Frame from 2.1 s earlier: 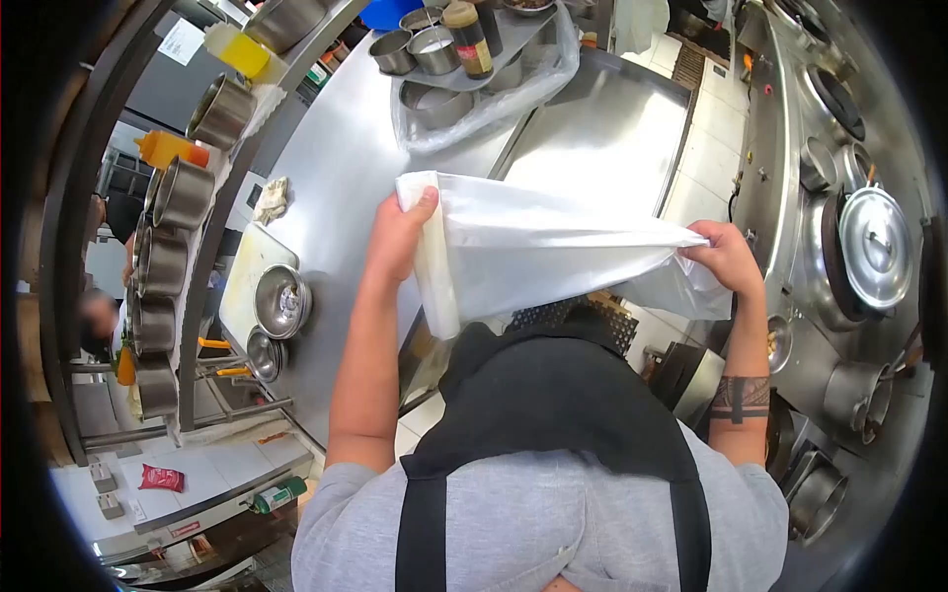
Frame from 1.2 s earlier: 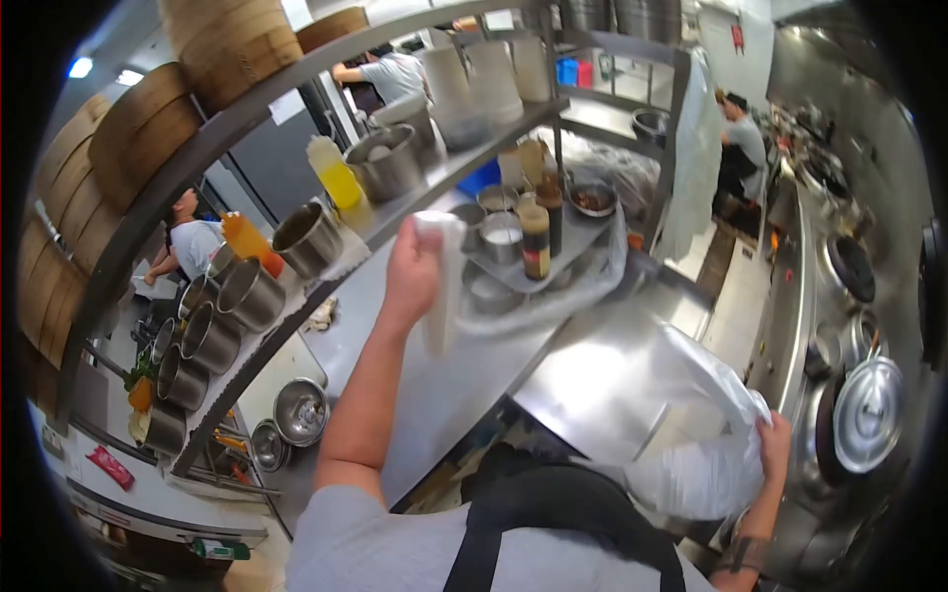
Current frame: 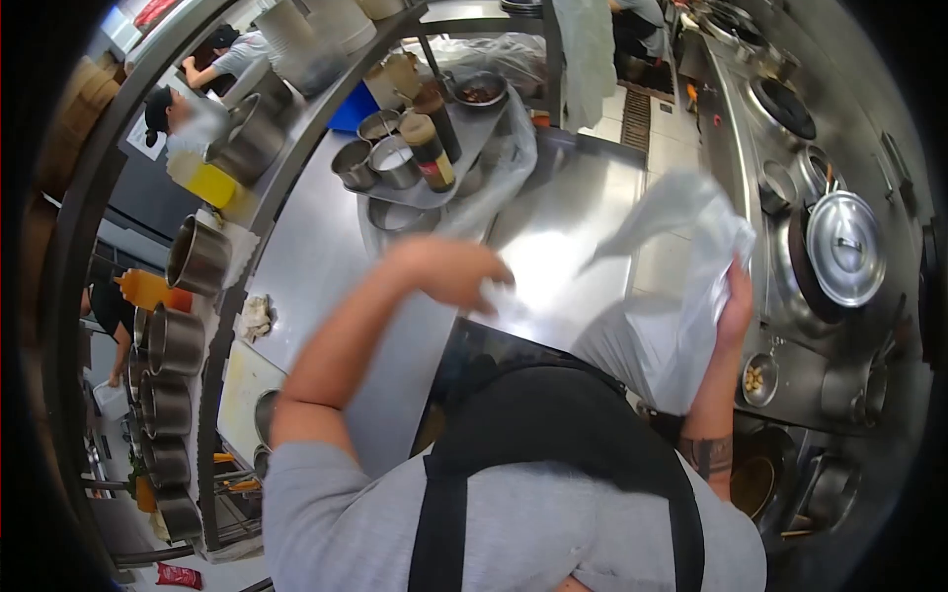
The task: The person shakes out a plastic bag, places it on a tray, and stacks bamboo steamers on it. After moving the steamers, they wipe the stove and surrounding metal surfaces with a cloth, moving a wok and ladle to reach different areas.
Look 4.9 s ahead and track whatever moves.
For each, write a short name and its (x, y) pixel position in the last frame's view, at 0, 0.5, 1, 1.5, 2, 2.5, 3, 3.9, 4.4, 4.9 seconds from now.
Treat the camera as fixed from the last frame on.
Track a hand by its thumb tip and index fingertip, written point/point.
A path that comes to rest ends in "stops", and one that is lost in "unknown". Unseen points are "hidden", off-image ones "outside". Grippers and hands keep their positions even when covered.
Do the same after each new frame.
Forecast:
large clear plastic bag: (678, 289) (624, 271) (602, 356) (489, 433) (416, 517) (370, 539) (374, 532) (381, 535) outside outside
left hand: (493, 316)/(506, 283) (588, 321)/(596, 316) (507, 345)/(512, 334) (453, 459)/(450, 452) (351, 515)/(365, 514) (382, 555)/(384, 550) (358, 533)/(362, 535) (314, 536)/(346, 516) outside outside
right hand: (737, 258)/(724, 242) (686, 230)/(661, 224) (568, 354)/(566, 331) (468, 438)/(469, 419) (426, 484)/(427, 486) (345, 516)/(361, 517) (393, 533)/(399, 533) (393, 540)/(385, 539) (376, 560)/(362, 552) (349, 566)/(330, 555)

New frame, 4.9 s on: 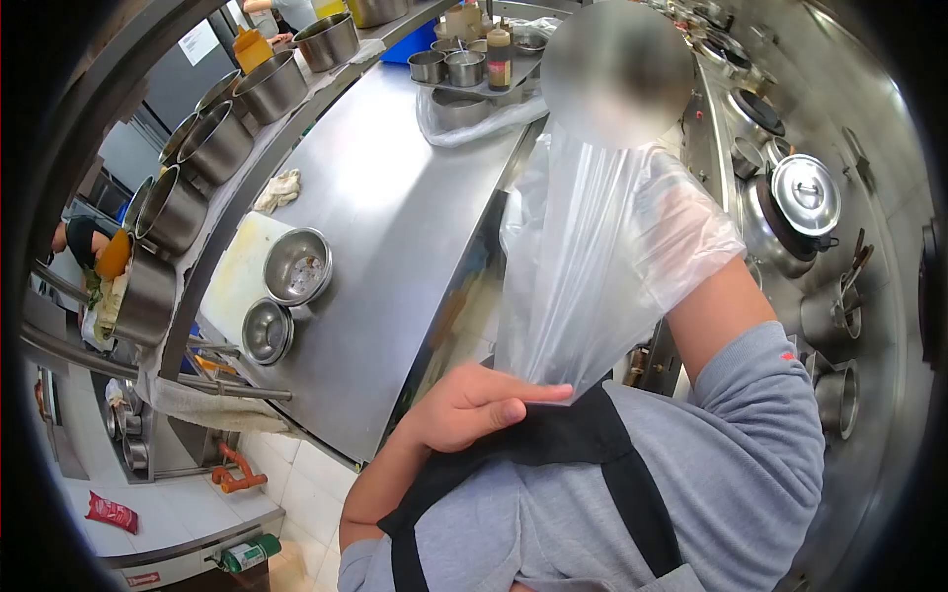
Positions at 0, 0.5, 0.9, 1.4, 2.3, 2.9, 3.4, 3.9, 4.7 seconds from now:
large clear plastic bag: (600, 244) (656, 250) (639, 258) (626, 273) (596, 233) (646, 174) (616, 217) (598, 131) (615, 183)
left hand: (529, 404)/(558, 382) (499, 427)/(538, 407) (457, 458)/(507, 433) (343, 517)/(394, 504) (469, 279)/(429, 218) (547, 159)/(546, 152) (357, 276)/(359, 281) (624, 267)/(610, 220) (280, 355)/(278, 340)
right hand: (556, 77)/(541, 68) (581, 17)/(567, 8) outside outside outside outside outside outside outside

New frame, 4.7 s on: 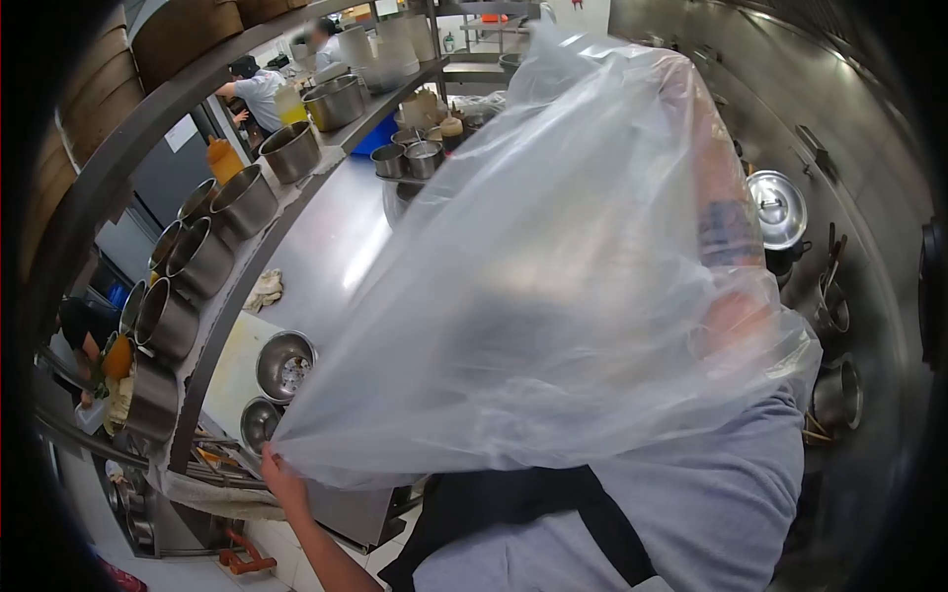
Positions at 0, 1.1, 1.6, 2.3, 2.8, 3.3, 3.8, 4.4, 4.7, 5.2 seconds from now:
large clear plastic bag: (555, 281) (437, 309) (459, 337) (469, 372) (454, 380) (472, 351) (433, 373) (453, 347) (458, 397) (461, 365)
left hand: (280, 453)/(276, 440) (294, 225)/(287, 217) (359, 417)/(359, 403) (333, 396)/(334, 386) (293, 479)/(298, 477) (365, 409)/(369, 403) (270, 483)/(273, 471) (363, 439)/(376, 431) (273, 476)/(277, 477) (335, 411)/(334, 401)
right hand: (592, 62)/(586, 57) (438, 358)/(427, 326) (612, 279)/(598, 274) (644, 300)/(640, 296) (691, 357)/(674, 348) (582, 322)/(564, 323) (685, 330)/(671, 315) (575, 358)/(565, 366) (677, 334)/(667, 330) (613, 309)/(607, 302)

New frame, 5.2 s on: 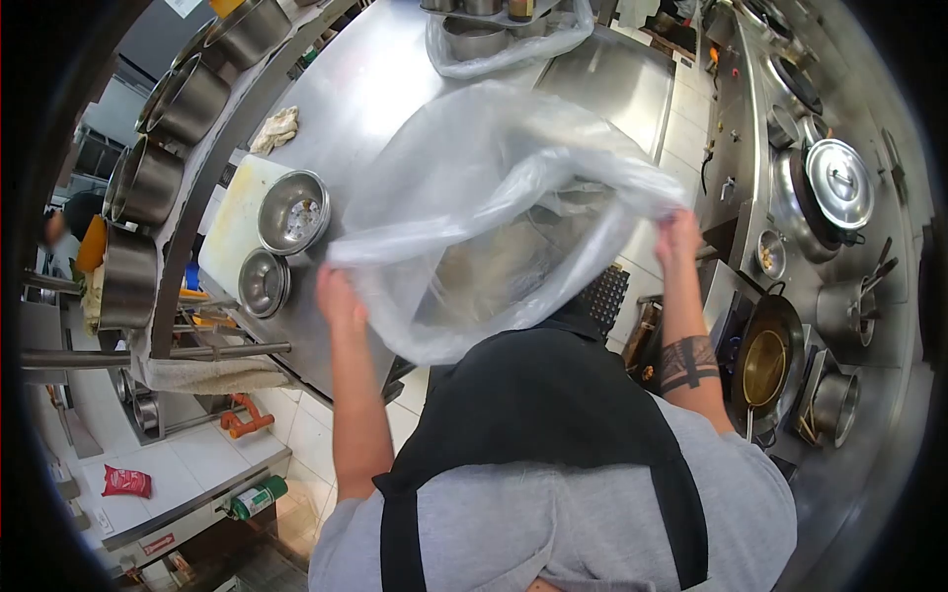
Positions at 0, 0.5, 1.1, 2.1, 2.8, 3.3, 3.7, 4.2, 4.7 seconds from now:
large clear plastic bag: (496, 222) (504, 261) (501, 222) (521, 224) (611, 105) (618, 46) (616, 82) (619, 85) (621, 78)
left hand: (340, 264)/(340, 251) (264, 325)/(276, 324) (373, 263)/(385, 258) (367, 234)/(378, 229) (404, 106)/(406, 97) (566, 127)/(540, 106) (599, 77)/(590, 68) (613, 55)/(604, 51) (603, 66)/(598, 56)
right hand: (675, 203)/(669, 193) (746, 241)/(738, 235) (647, 219)/(629, 213) (664, 209)/(648, 208) (741, 94)/(735, 82) outside (637, 101)/(644, 98) (627, 59)/(639, 57) (642, 85)/(638, 72)

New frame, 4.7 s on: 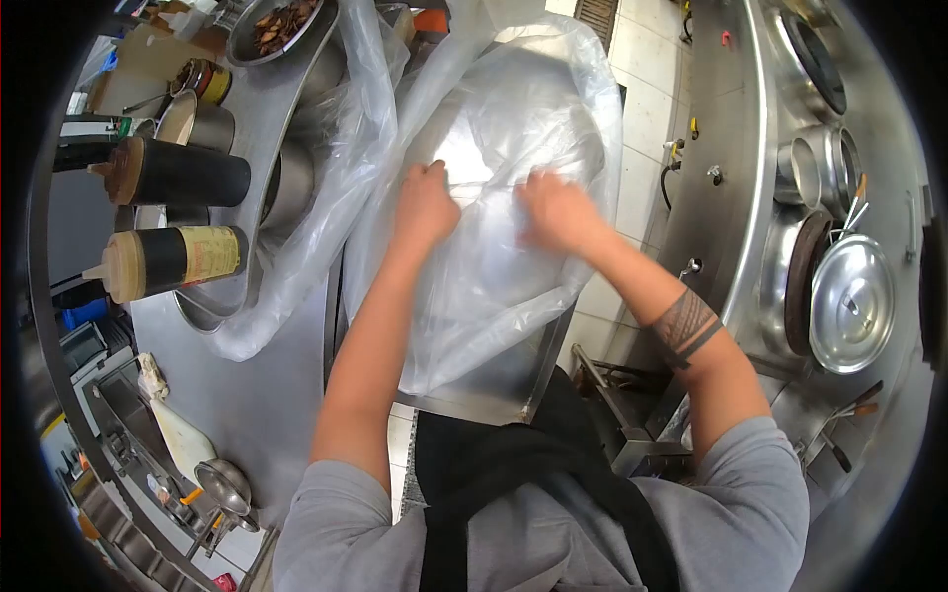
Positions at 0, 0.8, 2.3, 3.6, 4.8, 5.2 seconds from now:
large clear plastic bag: (489, 207) (475, 228) (470, 313) (470, 313) (473, 239) (479, 243)
tall stack of bamboo steamers: hidden hidden hidden (234, 507) (478, 43) (454, 19)
left hand: (445, 196)/(438, 162) (410, 309)/(410, 295) unknown
right hand: (529, 230)/(525, 188) (467, 282)/(468, 265) unknown

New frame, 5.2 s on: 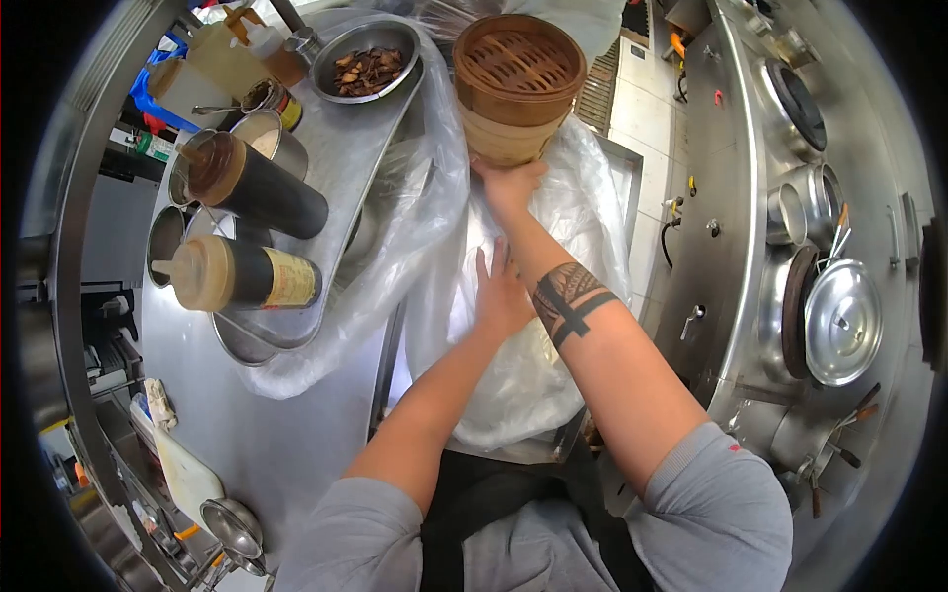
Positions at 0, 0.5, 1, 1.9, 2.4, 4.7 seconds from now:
large clear plastic bag: (518, 296) (517, 289) (514, 315) stops
tall stack of bamboo steamers: (515, 92) (513, 114) stops
left hand: (551, 302)/(533, 249) (548, 352)/(531, 302) unknown
right hand: (482, 161)/(533, 164) (562, 235)/(574, 207) (603, 387)/(604, 338) unknown

